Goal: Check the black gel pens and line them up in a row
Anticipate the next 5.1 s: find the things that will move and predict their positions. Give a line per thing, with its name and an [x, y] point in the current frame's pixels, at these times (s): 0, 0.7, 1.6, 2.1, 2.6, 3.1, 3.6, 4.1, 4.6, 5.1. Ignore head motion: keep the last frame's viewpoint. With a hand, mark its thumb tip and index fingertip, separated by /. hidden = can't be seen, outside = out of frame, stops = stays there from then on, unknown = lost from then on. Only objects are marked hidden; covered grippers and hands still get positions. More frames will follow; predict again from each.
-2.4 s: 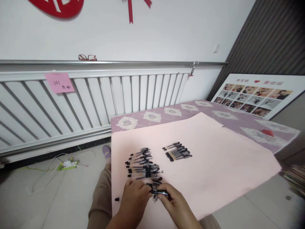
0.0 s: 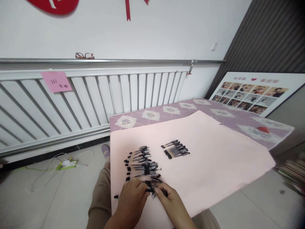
black gel pen: [148, 190] [148, 190] [142, 198] [141, 201] [131, 203] [131, 200] [132, 197] [131, 197] stops
clear pen cap with black clip: [164, 191] [168, 191] [164, 193] [161, 198] [156, 200] [153, 203] [153, 202] [152, 203] [152, 202] [155, 193]
left hand: [145, 191]/[147, 191] [143, 190]/[148, 188] [149, 196]/[152, 200] [145, 198]/[148, 201] [143, 200]/[145, 203] [142, 198]/[144, 200] [143, 196]/[145, 199] [141, 198]/[144, 201] [142, 197]/[145, 198] [137, 200]/[142, 197]
right hand: [155, 188]/[157, 196] [159, 188]/[158, 191] [155, 192]/[153, 193] [153, 196]/[151, 197] [153, 198]/[150, 200] [154, 200]/[149, 200] [153, 198]/[149, 198] [153, 200]/[148, 200] [152, 199]/[146, 195] [155, 192]/[150, 187]

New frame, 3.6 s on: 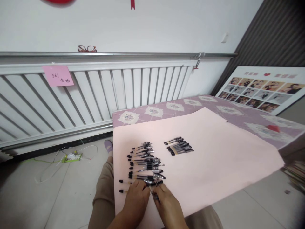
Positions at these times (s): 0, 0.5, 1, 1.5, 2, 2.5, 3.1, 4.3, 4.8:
black gel pen: [135, 191] [134, 191] [133, 191] [132, 191] [132, 193] [135, 190] [122, 190] stops
black gel pen: hidden hidden hidden hidden hidden [182, 152] [183, 152] [155, 181] [150, 181]
clear pen cap with black clip: [155, 197] [155, 197] [154, 197] [158, 188] hidden hidden hidden hidden hidden
clear pen cap with black clip: hidden hidden hidden hidden hidden hidden hidden [165, 183] [176, 188]
left hand: [146, 190]/[148, 193] [143, 193]/[146, 195] [144, 191]/[148, 192] [140, 194]/[145, 191] [137, 191]/[140, 185] [140, 190]/[143, 184] [142, 190]/[143, 184] [152, 181]/[155, 182] [146, 182]/[152, 177]
right hand: [156, 193]/[152, 193] [156, 194]/[151, 194] [155, 194]/[149, 190] [158, 188]/[153, 182] [149, 186]/[144, 184] [163, 177]/[158, 172] [188, 153]/[185, 150] [161, 180]/[159, 179] [176, 173]/[176, 184]

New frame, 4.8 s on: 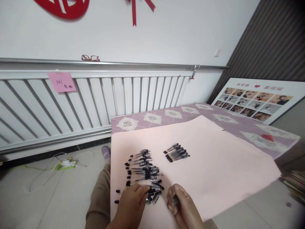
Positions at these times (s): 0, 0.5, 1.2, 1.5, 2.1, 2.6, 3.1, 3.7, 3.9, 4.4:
black gel pen: [148, 191] [151, 193] [149, 195] [150, 194] [149, 194] [148, 194] [145, 197] [144, 199] [143, 199] [142, 193]
clear pen cap with black clip: [175, 200] [168, 198] [168, 198] [167, 200] [167, 198] [170, 197] [172, 197] [163, 201] [161, 202] [166, 197]
left hand: [144, 193]/[150, 187] [145, 196]/[151, 191] [145, 195]/[149, 194] [145, 195]/[149, 193] [145, 195]/[149, 193] [143, 196]/[149, 195] [145, 200]/[152, 198] [150, 196]/[150, 199] [151, 195]/[148, 199] [149, 195]/[147, 195]
right hand: [175, 183]/[175, 196] [158, 189]/[162, 202] [157, 192]/[157, 197] [155, 196]/[155, 191] [157, 191]/[158, 200] [159, 191]/[157, 192] [162, 189]/[159, 190] [153, 196]/[151, 195] [151, 196]/[148, 195] [158, 188]/[156, 195]

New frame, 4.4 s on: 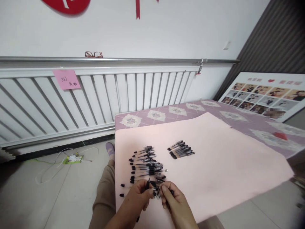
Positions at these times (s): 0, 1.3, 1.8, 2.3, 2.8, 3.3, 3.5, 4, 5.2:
black gel pen: [147, 188] [146, 189] [138, 187] [138, 180] [138, 178] [139, 176] [138, 176] [138, 175] [143, 176]
clear pen cap with black clip: [171, 193] [165, 196] [172, 190] [173, 189] [169, 184] [164, 179] [164, 177] [161, 179] hidden
left hand: [153, 190]/[152, 190] [153, 193]/[153, 189] [144, 188]/[145, 188] [146, 179]/[148, 178] [144, 177]/[146, 177] [144, 176]/[146, 175] [147, 175]/[146, 175] [141, 176]/[145, 175] [138, 180]/[143, 178]
right hand: [162, 184]/[161, 190] [155, 190]/[156, 196] [166, 185]/[163, 182] [167, 184]/[164, 183] [162, 181]/[161, 180] [160, 177]/[158, 175] [162, 177]/[158, 175] [160, 178]/[156, 176] [180, 177]/[176, 174]

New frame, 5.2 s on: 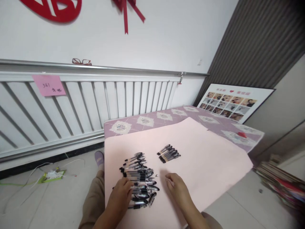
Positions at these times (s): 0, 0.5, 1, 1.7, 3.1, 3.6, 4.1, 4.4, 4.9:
black gel pen: [172, 158] [173, 159] [173, 163] [166, 167] [167, 172] [168, 173] [173, 175] [173, 172] [175, 171]
clear pen cap with black clip: hidden hidden [181, 164] [171, 164] [177, 167] [178, 168] [179, 169] [178, 169] [180, 166]
left hand: [129, 189]/[135, 186] [136, 191]/[139, 189] [143, 191]/[146, 190] [161, 170]/[161, 172] [163, 175]/[165, 176] [164, 175]/[165, 177] [169, 178]/[170, 178] [172, 175]/[171, 176] [168, 175]/[171, 179]
right hand: [169, 179]/[165, 177] [182, 160]/[177, 155] [183, 166]/[180, 166] [169, 164]/[166, 163] [170, 166]/[172, 169] [171, 167]/[169, 167] [174, 170]/[172, 169] [173, 171]/[171, 171] [176, 165]/[173, 166]

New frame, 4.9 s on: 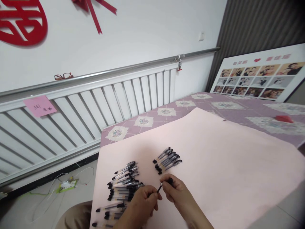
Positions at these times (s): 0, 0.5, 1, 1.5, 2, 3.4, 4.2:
black gel pen: [157, 192] [156, 191] [151, 198] [149, 202] [148, 199] [118, 161] [120, 160]
clear pen cap with black clip: [170, 181] [171, 179] [167, 185] [166, 188] [159, 189] hidden hidden
left hand: [155, 195]/[160, 199] [155, 196]/[159, 201] [155, 191]/[158, 196] [157, 186]/[156, 194] [154, 180]/[155, 186] [126, 156]/[125, 159] [128, 159]/[129, 156]
right hand: [162, 181]/[161, 182] [164, 177]/[164, 179] [159, 187]/[158, 186] [157, 189]/[157, 190] [161, 179]/[153, 174] [156, 179]/[151, 178] [180, 167]/[175, 166]

